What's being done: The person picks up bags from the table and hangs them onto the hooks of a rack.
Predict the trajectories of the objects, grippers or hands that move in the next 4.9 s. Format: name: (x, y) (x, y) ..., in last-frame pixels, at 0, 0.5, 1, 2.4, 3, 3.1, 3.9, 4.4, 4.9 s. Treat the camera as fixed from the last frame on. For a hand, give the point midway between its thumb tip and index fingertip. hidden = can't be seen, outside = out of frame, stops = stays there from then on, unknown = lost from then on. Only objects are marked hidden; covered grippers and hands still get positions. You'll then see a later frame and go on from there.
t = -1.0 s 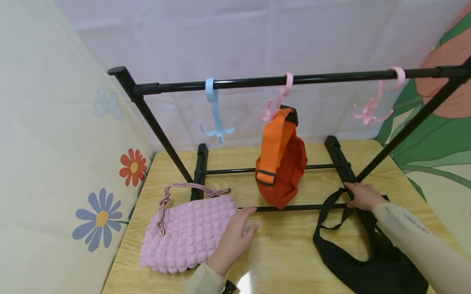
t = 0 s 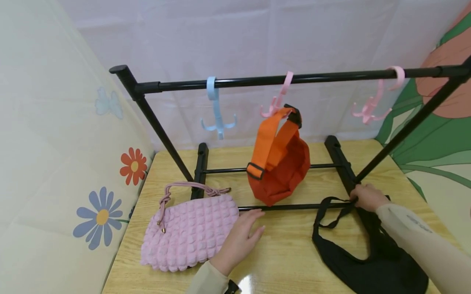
black waist bag: (375, 268) (375, 268) (381, 267) (358, 235) (344, 222) (341, 222) (332, 223) (326, 219) (326, 215)
left hand: (267, 223) (274, 224) (284, 222) (313, 220) (320, 222) (319, 222) (314, 208) (308, 186) (302, 175)

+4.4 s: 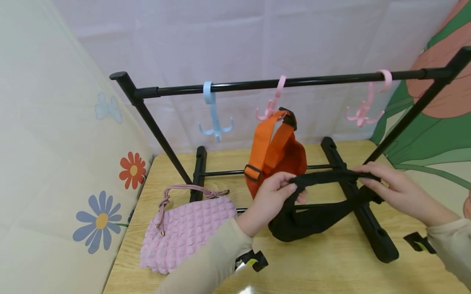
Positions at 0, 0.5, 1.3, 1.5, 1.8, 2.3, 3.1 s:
black waist bag: (320, 216) (321, 213) (334, 197) (334, 194) (336, 194) (336, 188) hidden
left hand: (303, 185) (297, 175) (309, 171) (309, 169) (311, 168) (312, 164) unknown
right hand: (363, 175) (372, 171) (402, 140) (401, 136) (405, 128) (402, 120) unknown

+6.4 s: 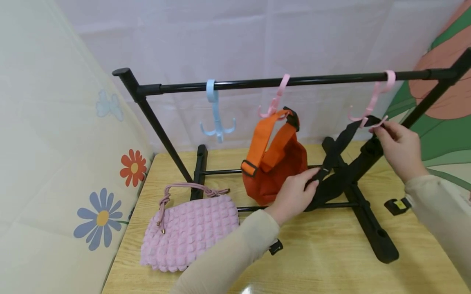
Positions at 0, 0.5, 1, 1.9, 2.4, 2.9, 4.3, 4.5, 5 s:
black waist bag: (341, 178) (338, 179) (330, 177) (334, 181) stops
left hand: (324, 175) (310, 178) (297, 187) (277, 204) (270, 206) (263, 207) (242, 205) (240, 204) (234, 201)
right hand: (378, 125) (384, 133) (378, 145) (362, 163) (352, 169) (346, 175) (322, 189) (319, 191) (317, 194)

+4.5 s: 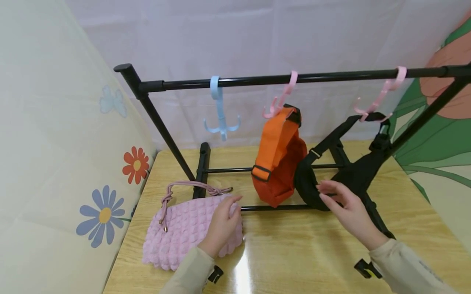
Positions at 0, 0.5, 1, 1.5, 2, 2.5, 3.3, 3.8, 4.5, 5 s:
pink quilted handbag: (191, 230) (191, 230) (191, 230) (191, 230) (191, 230) (191, 230) (191, 230) (194, 230) (195, 231) (198, 238)
left hand: (243, 204) (237, 200) (226, 196) (221, 193) (209, 191) (207, 189) (205, 188) (206, 191) (195, 187) (208, 185)
right hand: (324, 191) (322, 195) (320, 196) (313, 204) (306, 208) (303, 210) (302, 212) (303, 214) (298, 214) (287, 213)

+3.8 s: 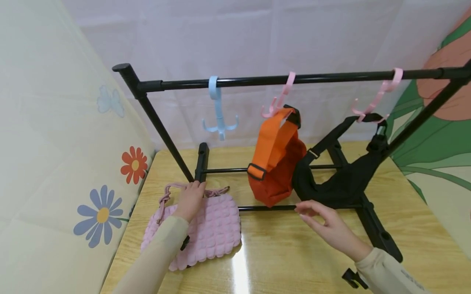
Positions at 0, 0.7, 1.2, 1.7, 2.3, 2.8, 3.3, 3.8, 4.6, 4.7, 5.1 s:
pink quilted handbag: (192, 230) (193, 231) (196, 238) (196, 244) (200, 248) (207, 251) (216, 252) (216, 253) (226, 249) (227, 248) (227, 245)
left hand: (204, 191) (194, 187) (206, 185) (209, 184) (214, 187) (219, 189) (227, 189) (229, 191) (208, 201) stops
right hand: (300, 214) (296, 214) (285, 213) (273, 212) (255, 208) (240, 195) (232, 191) (229, 192) (242, 180) (243, 179) (248, 178)

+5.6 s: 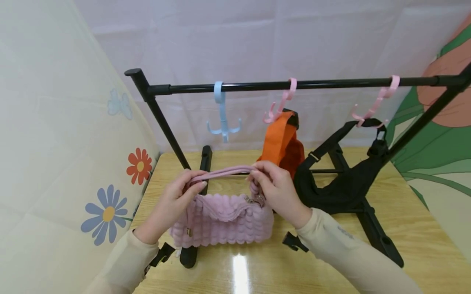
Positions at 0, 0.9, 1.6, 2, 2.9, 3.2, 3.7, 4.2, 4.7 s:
pink quilted handbag: (222, 220) (215, 214) (213, 204) (215, 200) (219, 196) stops
left hand: (206, 181) (200, 158) (198, 139) (199, 133) (200, 119) (200, 118) (199, 114) stops
right hand: (252, 174) (248, 162) (244, 153) (243, 150) (240, 145) (238, 144) (237, 142) (238, 141) (238, 139)

